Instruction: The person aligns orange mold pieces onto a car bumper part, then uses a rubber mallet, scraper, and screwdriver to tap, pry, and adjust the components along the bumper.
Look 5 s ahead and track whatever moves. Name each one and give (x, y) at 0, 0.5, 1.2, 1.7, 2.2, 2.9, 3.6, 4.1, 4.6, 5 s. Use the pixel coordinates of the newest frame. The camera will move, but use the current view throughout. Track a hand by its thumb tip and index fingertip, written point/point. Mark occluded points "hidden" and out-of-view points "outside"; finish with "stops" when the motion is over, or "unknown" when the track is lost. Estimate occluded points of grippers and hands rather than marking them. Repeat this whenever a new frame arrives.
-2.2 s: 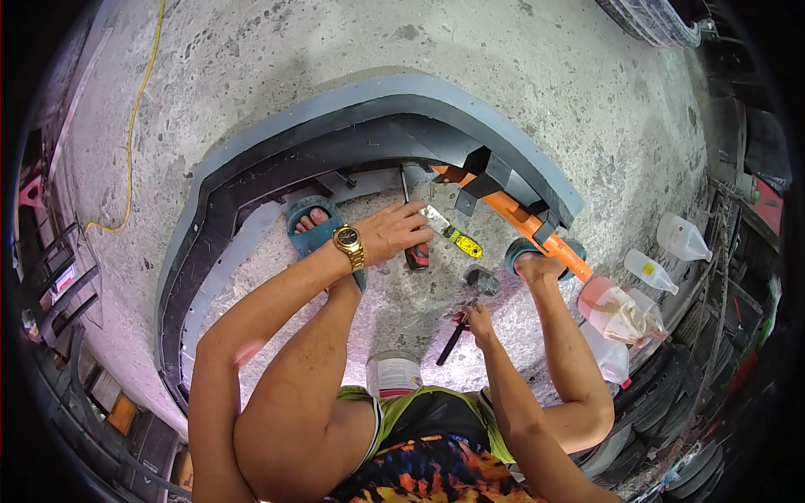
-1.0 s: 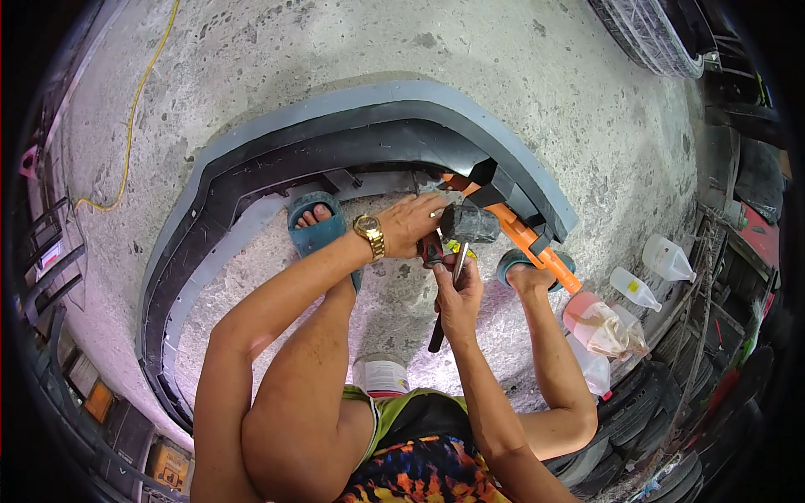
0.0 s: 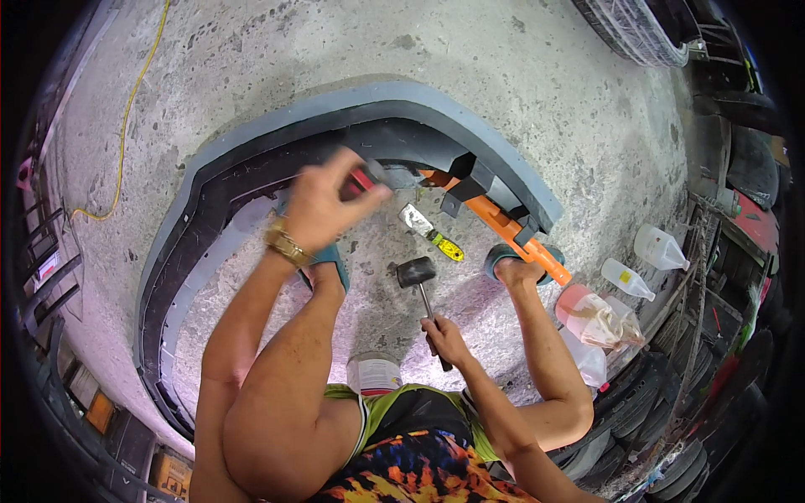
black rubber mallet: (423, 294) (739, 182) hidden (414, 58) (408, 194) (398, 174) (393, 199) (432, 192) hidden (416, 210)
red and black screwdriver: (360, 180) (233, 180) (228, 178) (234, 176) (235, 176) (238, 174) (236, 172) (257, 156) (235, 172) (237, 171)
gray and black bumper mold with orange strip: (287, 143) (213, 196) (201, 205) (205, 200) (202, 203) (201, 209) (197, 205) (216, 184) (200, 204) (198, 200)
left hand: (386, 194)/(361, 172) (254, 190)/(241, 143) (252, 190)/(242, 144) (256, 189)/(246, 148) (255, 191)/(244, 144) (260, 190)/(249, 143) (257, 188)/(247, 144) (278, 176)/(268, 127) (256, 187)/(244, 141) (257, 185)/(245, 139)
right hand: (423, 324)/(426, 332) (593, 240)/(566, 226) (624, 98)/(516, 113) (443, 145)/(438, 169) (412, 223)/(415, 242) (408, 212)/(417, 229) (404, 234)/(407, 255) (434, 225)/(435, 235) unknown

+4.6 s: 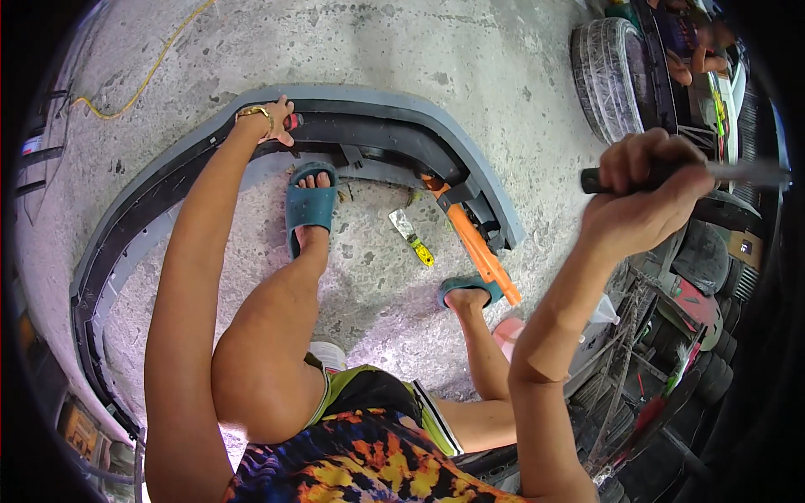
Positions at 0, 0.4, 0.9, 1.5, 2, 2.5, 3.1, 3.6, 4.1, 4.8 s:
black rubber mallet: (742, 172) (424, 209) (430, 205) (373, 293) (405, 329) stops
red and black screwdriver: (289, 122) (293, 121) (309, 118) (254, 177) (196, 199) (144, 222) (84, 437) (472, 390) (439, 309) (470, 301)
gray and black bumper mold with orange strip: (231, 138) (232, 133) (250, 128) (254, 152) stops
left hand: (287, 146)/(290, 103) (290, 145)/(291, 102) (303, 141)/(307, 99) (261, 201)/(260, 183) (214, 317)/(211, 304) (154, 257)/(143, 240) unknown
right hand: (718, 183)/(655, 147) (421, 235)/(415, 254) (422, 229)/(420, 245) (385, 323)/(393, 315) (402, 314)/(405, 307) (582, 410)/(588, 388) outside (488, 486)/(529, 455) (442, 332)/(444, 322) (458, 343)/(453, 336)

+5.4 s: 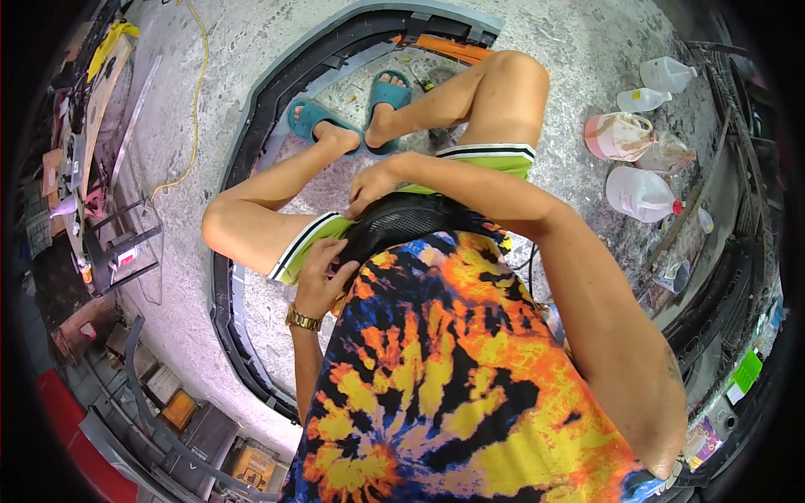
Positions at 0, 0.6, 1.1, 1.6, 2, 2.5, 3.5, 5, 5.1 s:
gray and black bumper mold with orange strip: (260, 113) (260, 113) (260, 113) (260, 113) (260, 113) (260, 113) (269, 83) (270, 81) (279, 82)
left hand: (349, 260)/(347, 248) (382, 224)/(381, 221) (491, 245)/(488, 240) (224, 127)/(233, 116) (181, 121)/(188, 111) (302, 27)/(312, 21) (263, 123)/(246, 104) (275, 82)/(262, 71) (270, 81)/(259, 69)
right hand: (349, 216)/(361, 215) (416, 211)/(422, 198) (519, 276)/(516, 268) (505, 70)/(506, 76) (483, 198)/(485, 196) (531, 272)/(525, 263) (506, 27)/(513, 33) (499, 72)/(499, 68) (503, 75)/(503, 72)

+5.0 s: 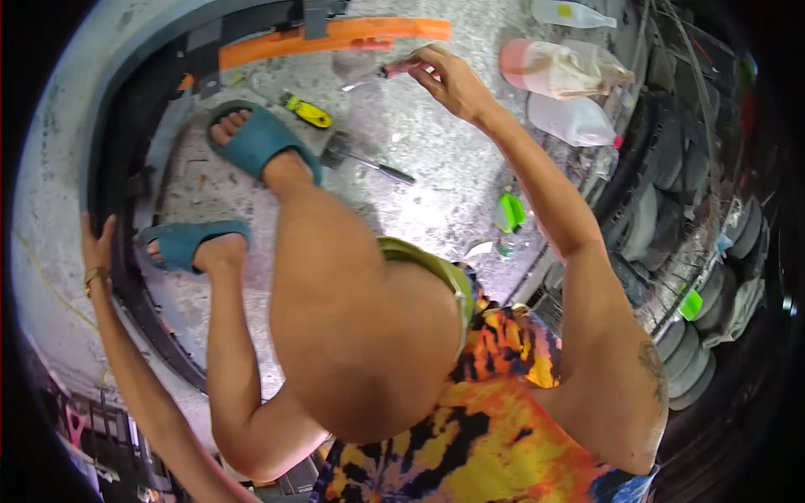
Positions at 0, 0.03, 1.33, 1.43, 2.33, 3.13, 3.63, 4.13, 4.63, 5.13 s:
red and black screwdriver: (391, 70) (391, 70) (391, 70) (391, 70) (391, 70) (391, 70) (414, 84) (307, 99) (263, 104) (262, 104)
yellow-handled scraper: (296, 106) (296, 106) (272, 83) (258, 90) (322, 93) (239, 119) (195, 124) stops
gray and black bumper mold with orange strip: (113, 176) (122, 166) (146, 165) (142, 170) (139, 161) (139, 177) stops
left hand: (123, 204)/(99, 198) (117, 206)/(94, 198) (127, 167)/(109, 159) (125, 172)/(107, 165) (126, 183)/(99, 174) (120, 177)/(103, 171) stops
right hand: (426, 72)/(422, 61) (434, 77)/(430, 66) (292, 89)/(288, 73) (279, 91)/(276, 78) (378, 108)/(379, 104) (351, 126)/(346, 106) (410, 96)/(407, 81) (307, 105)/(309, 87) (263, 108)/(260, 89) (258, 112)/(260, 111)

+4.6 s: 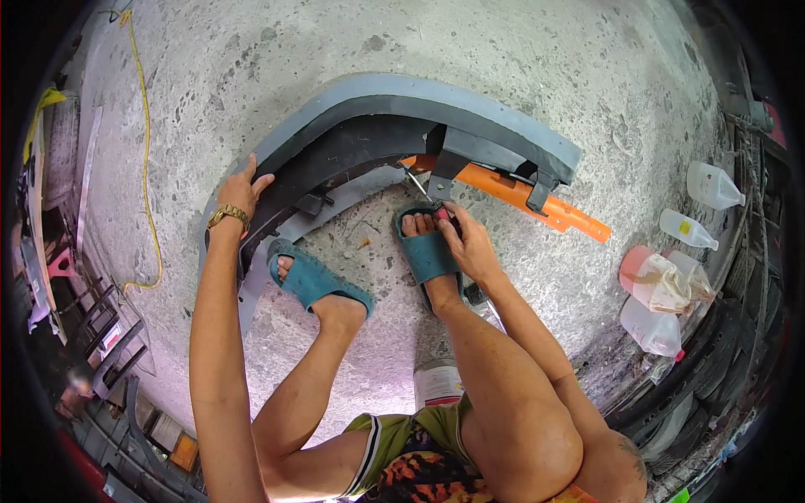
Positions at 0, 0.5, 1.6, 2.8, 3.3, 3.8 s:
red and black screwdriver: (441, 214) (437, 213) (443, 204) (458, 213) (446, 203) (457, 200)
right hand: (444, 221)/(447, 201) (438, 221)/(435, 218) (444, 207)/(459, 204) (457, 223)/(470, 219) (444, 209)/(458, 206) (455, 209)/(463, 206)

